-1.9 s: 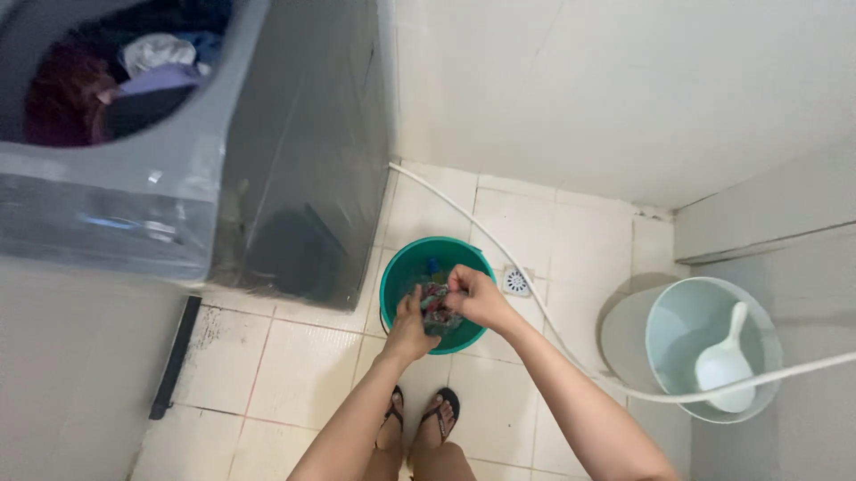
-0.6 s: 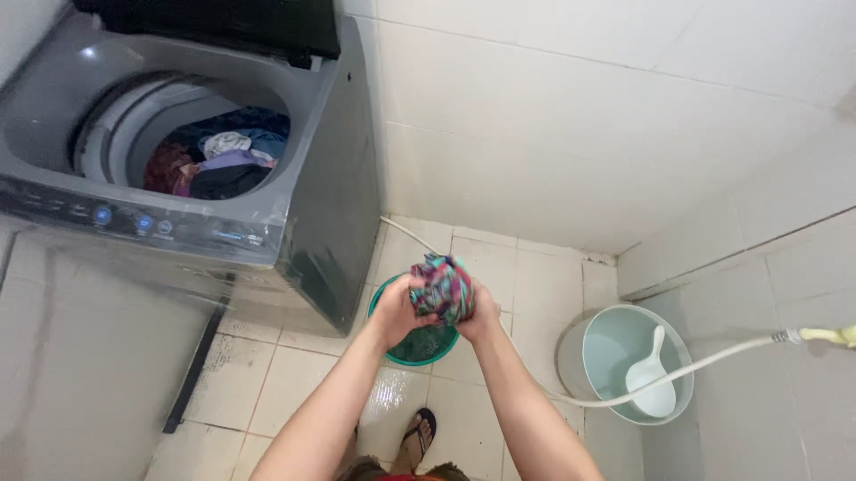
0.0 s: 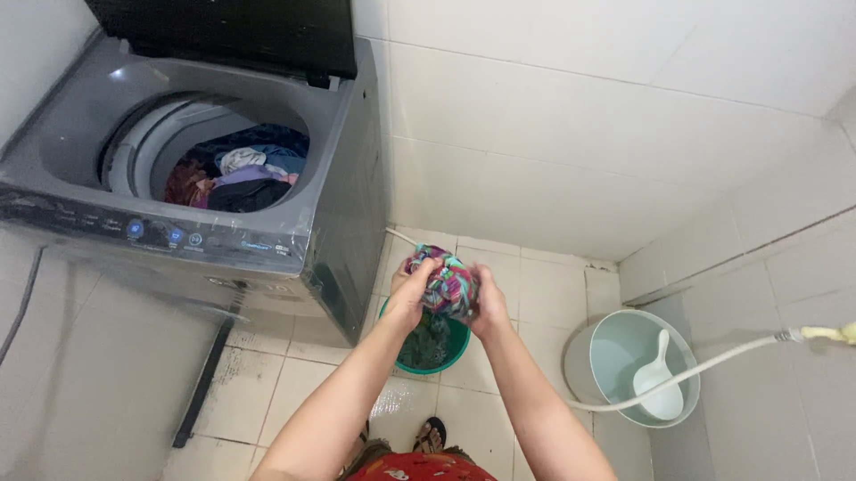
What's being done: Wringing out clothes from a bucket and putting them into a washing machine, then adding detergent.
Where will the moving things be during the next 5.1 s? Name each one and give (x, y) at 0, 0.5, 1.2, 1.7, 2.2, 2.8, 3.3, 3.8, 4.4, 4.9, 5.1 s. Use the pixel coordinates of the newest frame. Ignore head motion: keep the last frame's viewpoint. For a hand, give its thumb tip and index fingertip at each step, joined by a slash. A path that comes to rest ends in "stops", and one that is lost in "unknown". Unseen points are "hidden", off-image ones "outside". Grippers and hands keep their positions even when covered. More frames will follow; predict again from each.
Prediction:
multicolored striped garment: (448, 285) (444, 264) (457, 267) (461, 278) (467, 289) (473, 276) (449, 277) (441, 304) (455, 297) (437, 292) (436, 286)
left hand: (439, 261)/(437, 258) (458, 250)/(443, 238) (459, 245)/(454, 254) (456, 257)/(459, 260) (453, 266)/(436, 256) (469, 327)/(445, 269) (460, 281)/(463, 275) (466, 272)/(459, 282) (437, 268)/(437, 253) (441, 239)/(452, 246) (440, 232)/(448, 237)
right hand: (480, 263)/(462, 269) (467, 252)/(457, 250) (476, 252)/(464, 255) (472, 258)/(459, 259) (496, 259)/(482, 265) (506, 228)/(490, 231) (504, 257)/(509, 248) (462, 288)/(457, 284) (481, 277)/(477, 286) (463, 306)/(461, 302) (470, 300)/(475, 281)

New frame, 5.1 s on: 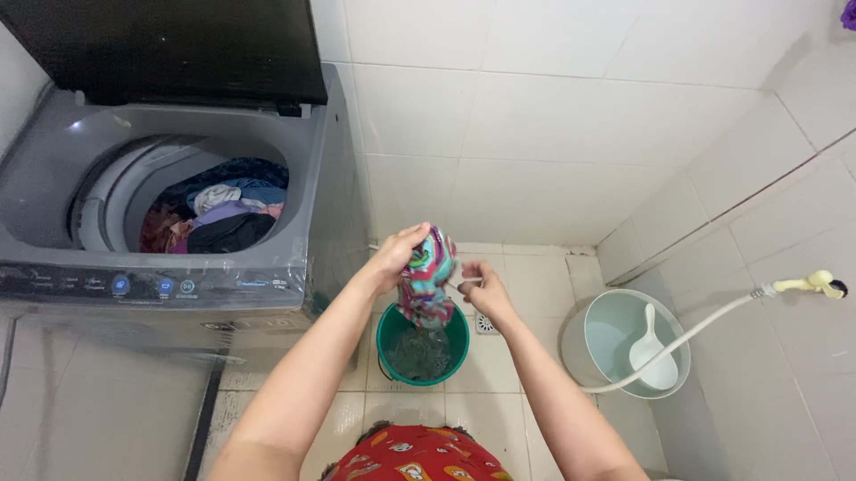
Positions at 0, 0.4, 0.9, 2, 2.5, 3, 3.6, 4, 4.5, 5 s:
multicolored striped garment: (428, 278) (441, 272) (444, 281) (460, 244) (462, 252) (497, 248) (505, 262) (472, 283) (457, 290) (432, 279)
left hand: (424, 224)/(432, 228) (430, 199)/(445, 211) (403, 197)/(400, 224) (401, 246)/(395, 244) (429, 244)/(414, 257) (462, 255)/(470, 233) (472, 292)/(477, 273) (443, 304)/(451, 249) (436, 247)/(438, 253) (412, 207)/(408, 211)
right hand: (463, 286)/(465, 267) (450, 280)/(438, 276) (484, 286)/(467, 270) (493, 255)/(514, 232) (488, 246)/(489, 238) (473, 249)/(505, 211) (483, 229)/(496, 209) (456, 287)/(460, 268) (455, 298)/(447, 266) (476, 251)/(457, 246)

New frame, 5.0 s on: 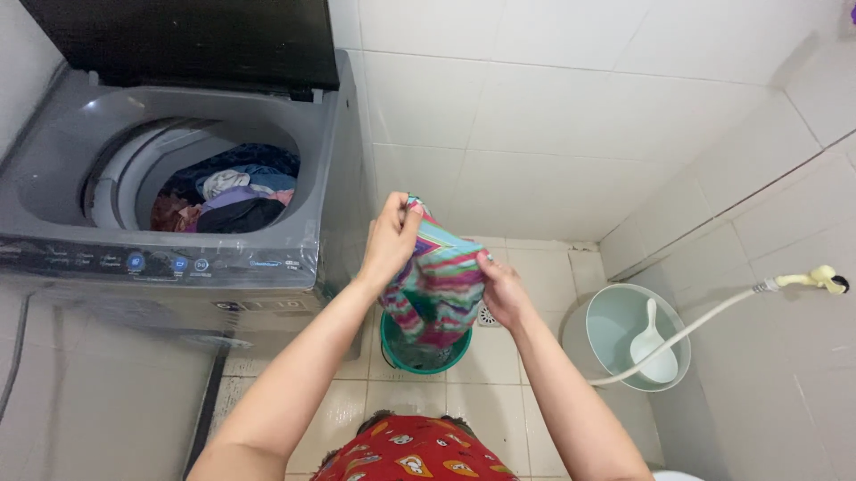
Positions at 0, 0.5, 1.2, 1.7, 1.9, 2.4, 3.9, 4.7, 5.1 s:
multicolored striped garment: (436, 278) (445, 273) (445, 240) (446, 194) (436, 177) (358, 132) (318, 135) (320, 224) (320, 224)
left hand: (418, 206)/(414, 209) (409, 257)/(383, 228) (446, 260)/(440, 238) (418, 214)/(431, 185) (410, 190)/(418, 167) (312, 135)/(304, 113) (217, 137)/(220, 100) (266, 170)/(266, 150) (321, 194)/(323, 172)
right hand: (481, 251)/(462, 246) (476, 230)/(469, 244) (441, 186)/(428, 194) (415, 171)/(414, 151) (404, 173)/(414, 144) (342, 172)/(350, 141) (251, 118)/(259, 113) (294, 181)/(300, 166) (362, 204)/(362, 194)

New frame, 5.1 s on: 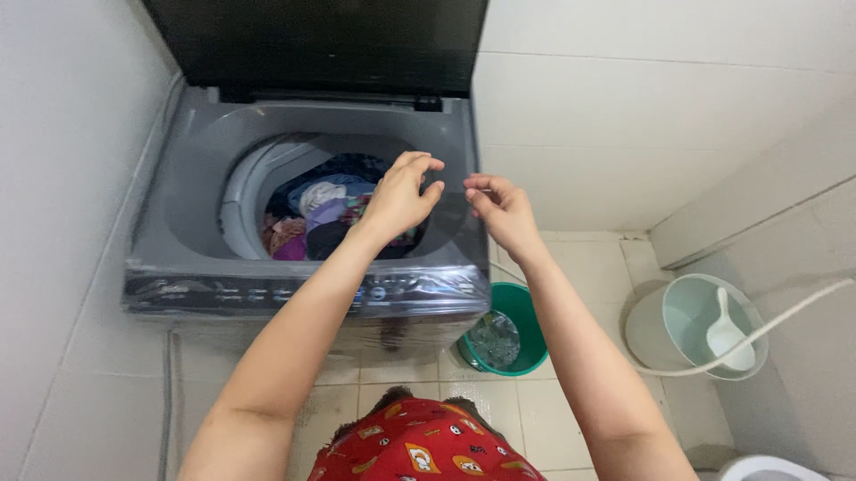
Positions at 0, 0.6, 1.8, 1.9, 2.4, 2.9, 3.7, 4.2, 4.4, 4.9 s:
pale green and floral clothes bundle: (494, 341) (494, 341) (494, 341) (494, 341) (494, 341) (494, 341) (494, 341) (509, 342) (515, 336) (542, 309)
left hand: (440, 186)/(438, 165) (576, 236)/(573, 216) (560, 291)/(554, 282) (554, 298)/(549, 288) (545, 315)/(537, 308) (533, 323)/(526, 317) (532, 327)/(525, 322) (532, 330)/(524, 325) (531, 336)/(522, 329) (536, 338)/(528, 325)
right hand: (470, 193)/(465, 184) (601, 253)/(591, 246) (601, 280)/(596, 283) (596, 286)/(591, 287) (576, 314)/(574, 312) (552, 325)/(550, 320) (527, 351)/(527, 351) (526, 347)/(524, 344) (524, 341)/(530, 338) (546, 308)/(547, 312)

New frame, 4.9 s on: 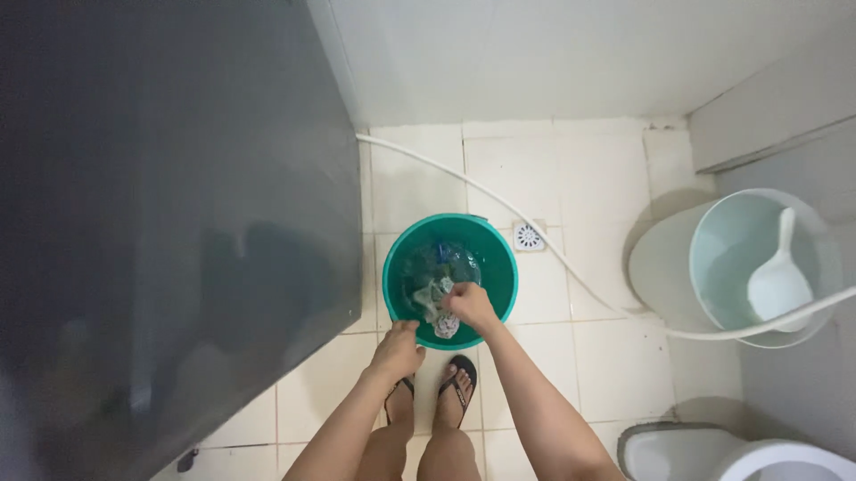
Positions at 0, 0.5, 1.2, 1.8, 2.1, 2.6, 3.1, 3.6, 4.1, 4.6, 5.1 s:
pale green and floral clothes bundle: (437, 305) (441, 330) (420, 358) (453, 341) (443, 318) (447, 362) (437, 354) (404, 343) (377, 361) (393, 364) (408, 339)
left hand: (420, 350)/(415, 325) (427, 359)/(404, 303) (403, 293)/(402, 267) (431, 314)/(415, 237) (430, 302)/(419, 233) (438, 337)/(433, 261) (473, 298)/(375, 223) (405, 257)/(360, 212) (414, 279)/(384, 221) (393, 249)/(411, 255) (410, 234)/(435, 238)
right hand: (446, 302)/(450, 304) (461, 308)/(461, 311) (475, 285)/(477, 315) (513, 280)/(481, 269) (516, 265)/(487, 260) (479, 260)/(437, 259) (496, 259)/(448, 243) (541, 264)/(458, 271) (445, 251)/(422, 238) (427, 262)/(426, 267) (435, 259)/(434, 292)

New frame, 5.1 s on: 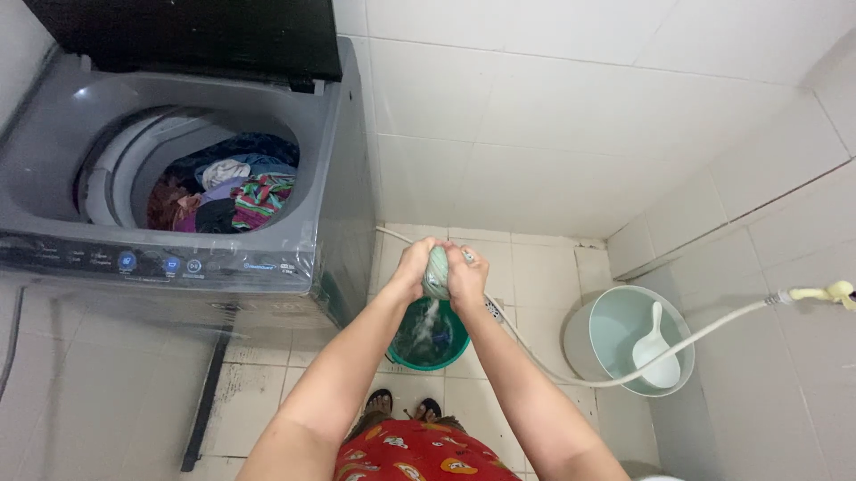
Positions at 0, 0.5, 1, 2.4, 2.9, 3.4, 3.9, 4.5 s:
pale green and floral clothes bundle: (437, 270) (445, 255) (413, 212) (108, 136) (122, 118) (32, 36) outside outside
black garment: (215, 216) (215, 216) (215, 216) (215, 216) (215, 216) (215, 216) (233, 188) (233, 155)
left hand: (436, 240)/(446, 245) (432, 226)/(439, 235) (387, 184)/(407, 188) (172, 126)/(166, 118) (154, 105)/(139, 90) (76, 35)/(57, 14) (158, 83)/(147, 68) (174, 97)/(169, 85)
right hand: (449, 244)/(447, 260) (472, 237)/(476, 230) (461, 198)/(457, 186) (210, 129)/(230, 120) (249, 100)/(254, 102) (220, 39)/(225, 22) (261, 201)/(243, 159) (244, 119)/(243, 107)

